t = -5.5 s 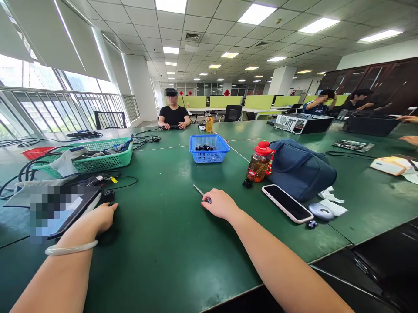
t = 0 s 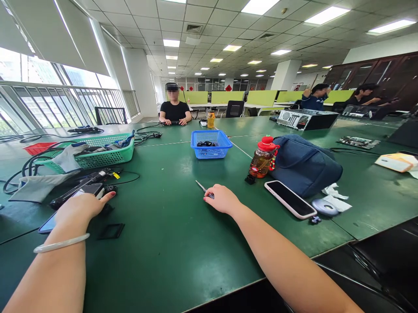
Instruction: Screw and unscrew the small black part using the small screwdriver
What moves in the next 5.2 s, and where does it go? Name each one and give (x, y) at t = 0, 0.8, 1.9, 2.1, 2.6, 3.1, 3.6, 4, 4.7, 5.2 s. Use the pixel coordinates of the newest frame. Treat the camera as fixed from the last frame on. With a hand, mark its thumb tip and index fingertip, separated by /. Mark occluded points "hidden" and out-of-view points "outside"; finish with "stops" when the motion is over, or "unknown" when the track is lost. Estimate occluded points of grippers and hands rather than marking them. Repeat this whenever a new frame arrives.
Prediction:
black rectangular plastic frame: (112, 231) (112, 231) (112, 231) (112, 231) (112, 231) (121, 220) (130, 209) (103, 197) hidden hidden
left hand: (115, 189)/(92, 201) (104, 209)/(107, 202) (105, 203)/(101, 203) (106, 204)/(109, 200) (108, 207)/(106, 201) (126, 217)/(120, 214) (126, 213)/(123, 205) (106, 200)/(97, 194) unknown

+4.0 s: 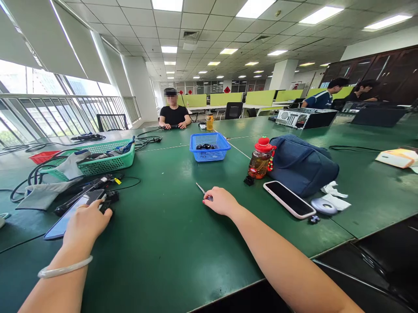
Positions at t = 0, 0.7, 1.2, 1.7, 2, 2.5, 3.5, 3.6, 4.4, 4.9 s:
small black part: (106, 206) (108, 206) (110, 206) (149, 208) (186, 206) (189, 201) (190, 202) (190, 202) (190, 202) (187, 203)
black rectangular plastic frame: (106, 203) hidden hidden (140, 210) (180, 207) (181, 203) (182, 203) (181, 203) (181, 205) (177, 205)
right hand: (204, 201)/(205, 201) (204, 201)/(205, 202) (204, 201)/(205, 202) (207, 202)/(204, 201) (210, 201)/(203, 195) (199, 193)/(198, 194) (199, 198)/(194, 201) (201, 194)/(198, 196) (201, 193)/(199, 195) (205, 201)/(201, 203)

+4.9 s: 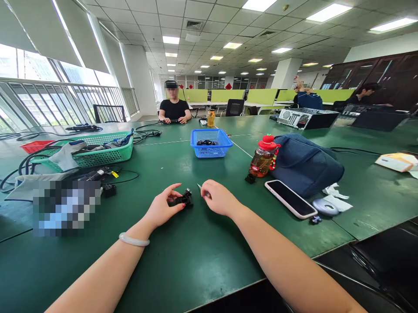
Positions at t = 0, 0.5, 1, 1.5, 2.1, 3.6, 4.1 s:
small screwdriver: (204, 191) (202, 199) (177, 208) stops
small black part: (187, 199) (185, 199) (185, 201) (185, 201) (185, 201) (194, 185) hidden
black rectangular plastic frame: (176, 201) (177, 196) (174, 197) (173, 195) (174, 191) (192, 180) (233, 162)
small black part: (250, 178) (250, 178) hidden hidden (207, 154) hidden hidden
left hand: (184, 204)/(181, 185) (179, 197)/(180, 187) (179, 195)/(180, 190) (179, 195)/(181, 190) (179, 190)/(182, 187) (156, 181)/(159, 178) (158, 181)/(159, 178)
right hand: (206, 198)/(202, 200) (199, 204)/(199, 200) (243, 182)/(242, 175) unknown

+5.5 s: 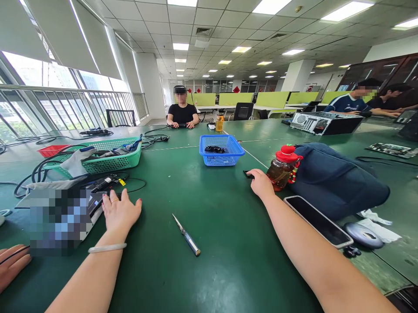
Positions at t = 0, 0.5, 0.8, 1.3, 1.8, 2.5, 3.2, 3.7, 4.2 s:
small black part: hidden (175, 203) (186, 211) (197, 212) stops
small black part: hidden hidden hidden (261, 170) (257, 178) hidden hidden (260, 173) hidden
left hand: (142, 198)/(127, 189) (178, 207)/(178, 195) (189, 215)/(192, 202) (194, 225)/(201, 207) stops
right hand: (255, 180)/(246, 174) (249, 181)/(244, 178) (247, 181)/(243, 175) (258, 173)/(254, 166) (257, 178)/(253, 175) (260, 180)/(250, 176) (259, 179)/(250, 175) (257, 175)/(255, 168) (253, 174)/(257, 178)

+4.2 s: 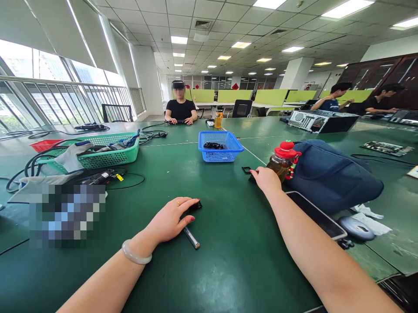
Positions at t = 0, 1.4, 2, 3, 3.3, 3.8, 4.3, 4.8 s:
small screwdriver: (190, 237) (190, 237) (190, 237) (190, 237) (190, 237) (190, 236) (206, 247) (214, 250)
small black part: (196, 205) (195, 206) (195, 206) (195, 206) (194, 206) (187, 209) stops
left hand: (192, 216)/(199, 201) (192, 217)/(200, 201) (192, 217)/(199, 201) (192, 218)/(198, 202) (191, 216)/(198, 201) (185, 208)/(192, 199) (189, 212)/(193, 198) (192, 216)/(195, 200)

